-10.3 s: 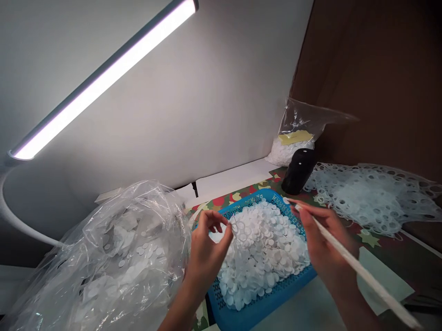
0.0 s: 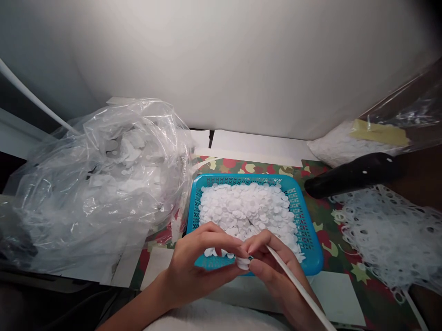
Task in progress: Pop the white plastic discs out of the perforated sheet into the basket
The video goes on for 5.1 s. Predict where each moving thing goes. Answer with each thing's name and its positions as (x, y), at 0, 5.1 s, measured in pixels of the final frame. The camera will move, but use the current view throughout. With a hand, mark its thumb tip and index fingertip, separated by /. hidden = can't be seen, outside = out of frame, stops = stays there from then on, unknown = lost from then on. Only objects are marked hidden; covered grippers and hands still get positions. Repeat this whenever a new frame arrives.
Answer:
left hand: (244, 267)/(246, 249) (53, 91)/(25, 116)

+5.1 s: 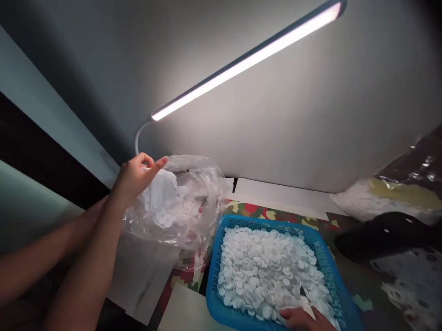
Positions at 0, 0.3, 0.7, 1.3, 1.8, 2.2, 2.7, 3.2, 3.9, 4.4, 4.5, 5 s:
blue plastic basket: hidden (270, 272) (268, 237) (269, 209) stops
white-handled craft knife: hidden outside (309, 318) (306, 311) outside (328, 313) outside outside outside outside outside outside
perforated sheet of white discs: (160, 198) (160, 199) (163, 198) (206, 244) (250, 295) (256, 289) (247, 288) stops
left hand: (167, 161)/(152, 171) (171, 161)/(165, 172) (173, 159)/(158, 172) (228, 241)/(236, 232) (228, 264)/(237, 261) (224, 257)/(219, 262) outside/(311, 314) outside/(310, 300) outside/(310, 298) outside/(309, 300) outside/(308, 298) outside/(311, 301)

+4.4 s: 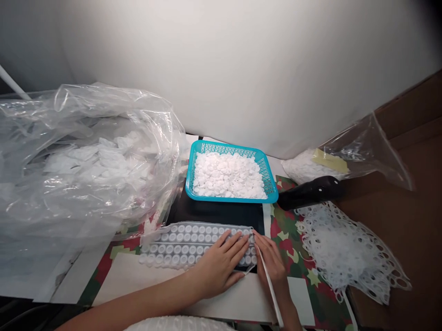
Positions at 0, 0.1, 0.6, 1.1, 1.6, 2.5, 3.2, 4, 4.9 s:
white-handled craft knife: (268, 279) (269, 277) (276, 277) (271, 282) (259, 285) (257, 284) (328, 257) (262, 270) (268, 268)
perforated sheet of white discs: (198, 246) (199, 245) (198, 245) (192, 244) (186, 245) stops
left hand: (249, 276)/(252, 245) (249, 276)/(252, 244) (248, 275)/(253, 246) (244, 235)/(239, 244) (235, 237)/(222, 249) (236, 239)/(227, 247) (231, 231)/(223, 239) (226, 221)/(228, 231) (227, 223)/(234, 222)
right hand: (256, 249)/(251, 236) (256, 249)/(252, 236) (258, 248)/(254, 237) (251, 257)/(246, 243) (241, 256)/(233, 244) (243, 253)/(240, 239) (300, 217)/(302, 210) (236, 242)/(228, 233) (250, 231)/(245, 220)

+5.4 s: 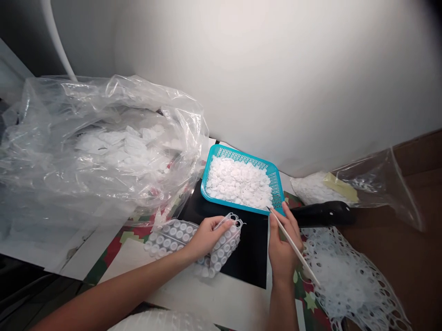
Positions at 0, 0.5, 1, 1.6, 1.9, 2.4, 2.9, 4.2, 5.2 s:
white-handled craft knife: (295, 247) (257, 275) (248, 267) (278, 263) (295, 240) (266, 274) (251, 278) (287, 268) hidden
perforated sheet of white discs: (195, 243) (192, 243) (192, 243) (193, 243) (194, 242) (192, 243) (192, 243) (196, 242) (185, 247)
left hand: (233, 221)/(236, 230) (226, 225)/(235, 228) (233, 228)/(241, 225) (228, 230)/(238, 223) (229, 231)/(238, 225) (236, 235)/(238, 223) (236, 239)/(239, 222) (238, 230)/(236, 213) (236, 229)/(236, 232)
right hand: (274, 216)/(270, 210) (236, 242)/(229, 231) (235, 238)/(228, 227) (265, 227)/(265, 216) (274, 214)/(271, 206) (242, 246)/(236, 236) (236, 245)/(233, 233) (270, 242)/(271, 231) unknown

